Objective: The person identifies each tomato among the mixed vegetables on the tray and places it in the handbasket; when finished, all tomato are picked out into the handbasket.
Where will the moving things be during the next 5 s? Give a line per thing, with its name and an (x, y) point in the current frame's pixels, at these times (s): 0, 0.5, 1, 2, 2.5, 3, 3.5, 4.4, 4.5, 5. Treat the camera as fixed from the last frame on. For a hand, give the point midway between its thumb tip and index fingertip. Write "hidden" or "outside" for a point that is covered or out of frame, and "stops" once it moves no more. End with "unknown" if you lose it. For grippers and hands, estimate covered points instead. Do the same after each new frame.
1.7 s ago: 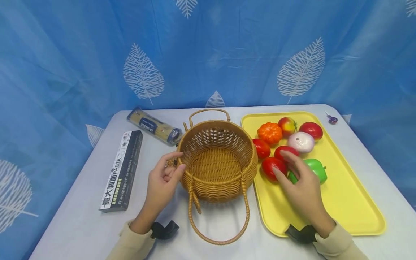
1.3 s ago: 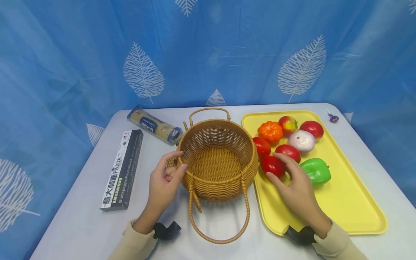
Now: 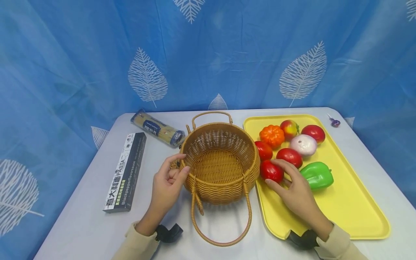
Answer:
red tomato: (272, 171) (273, 170) (276, 164) (273, 149) (262, 143) (245, 143) (244, 145) (215, 152) stops
right hand: (270, 171) (272, 170) (274, 164) (275, 150) (263, 145) (247, 146) (245, 148) (247, 150) (252, 148) (274, 133)

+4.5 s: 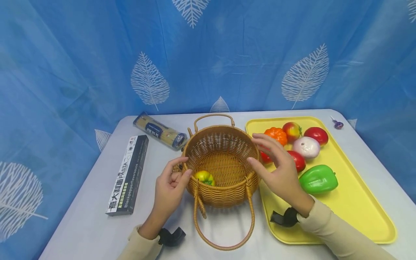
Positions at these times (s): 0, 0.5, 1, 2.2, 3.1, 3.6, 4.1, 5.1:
red and yellow tomato: (265, 157) (265, 157) (265, 157) (263, 150) (263, 150) (264, 150) (269, 144) (270, 137)
right hand: (254, 151) (276, 136) (276, 141) (265, 152) (264, 150) (266, 149) (273, 142) (276, 137)

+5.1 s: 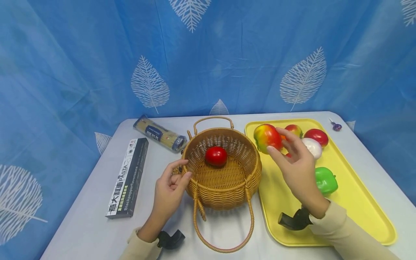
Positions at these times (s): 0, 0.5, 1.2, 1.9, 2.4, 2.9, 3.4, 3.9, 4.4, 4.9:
red and yellow tomato: (268, 138) (259, 143) (248, 149) (243, 151) (215, 186) stops
right hand: (275, 139) (266, 145) (254, 151) (251, 154) (253, 154) (264, 147) (293, 133) (302, 144) (296, 152) (292, 162)

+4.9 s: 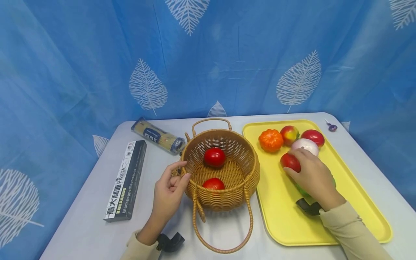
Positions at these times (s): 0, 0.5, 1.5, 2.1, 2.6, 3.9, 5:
red tomato: (291, 163) (290, 163) (291, 151) (279, 140) (267, 134) (245, 148) (241, 151)
right hand: (289, 162) (288, 163) (288, 152) (278, 141) (267, 137) (250, 149) (247, 152)

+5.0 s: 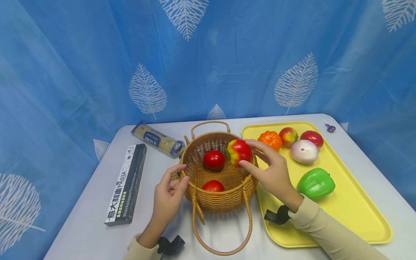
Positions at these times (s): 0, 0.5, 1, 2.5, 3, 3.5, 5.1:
red tomato: (239, 152) (226, 173) stops
dark red tomato: (312, 139) (312, 139) (312, 139) (312, 139) (311, 139) (312, 138) (294, 127)
right hand: (246, 154) (250, 152) (256, 151) (318, 134) (315, 138) (317, 137) (302, 125)

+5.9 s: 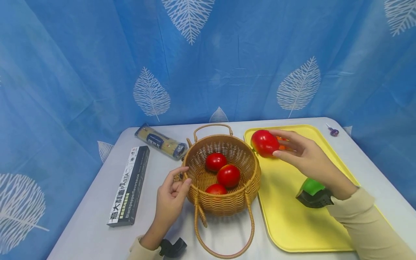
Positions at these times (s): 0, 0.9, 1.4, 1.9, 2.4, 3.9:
dark red tomato: (265, 143) (247, 151) (244, 152) (243, 153) (241, 155) (236, 186)
right hand: (274, 143) (257, 152) (254, 154) (251, 155) (250, 156) (264, 147)

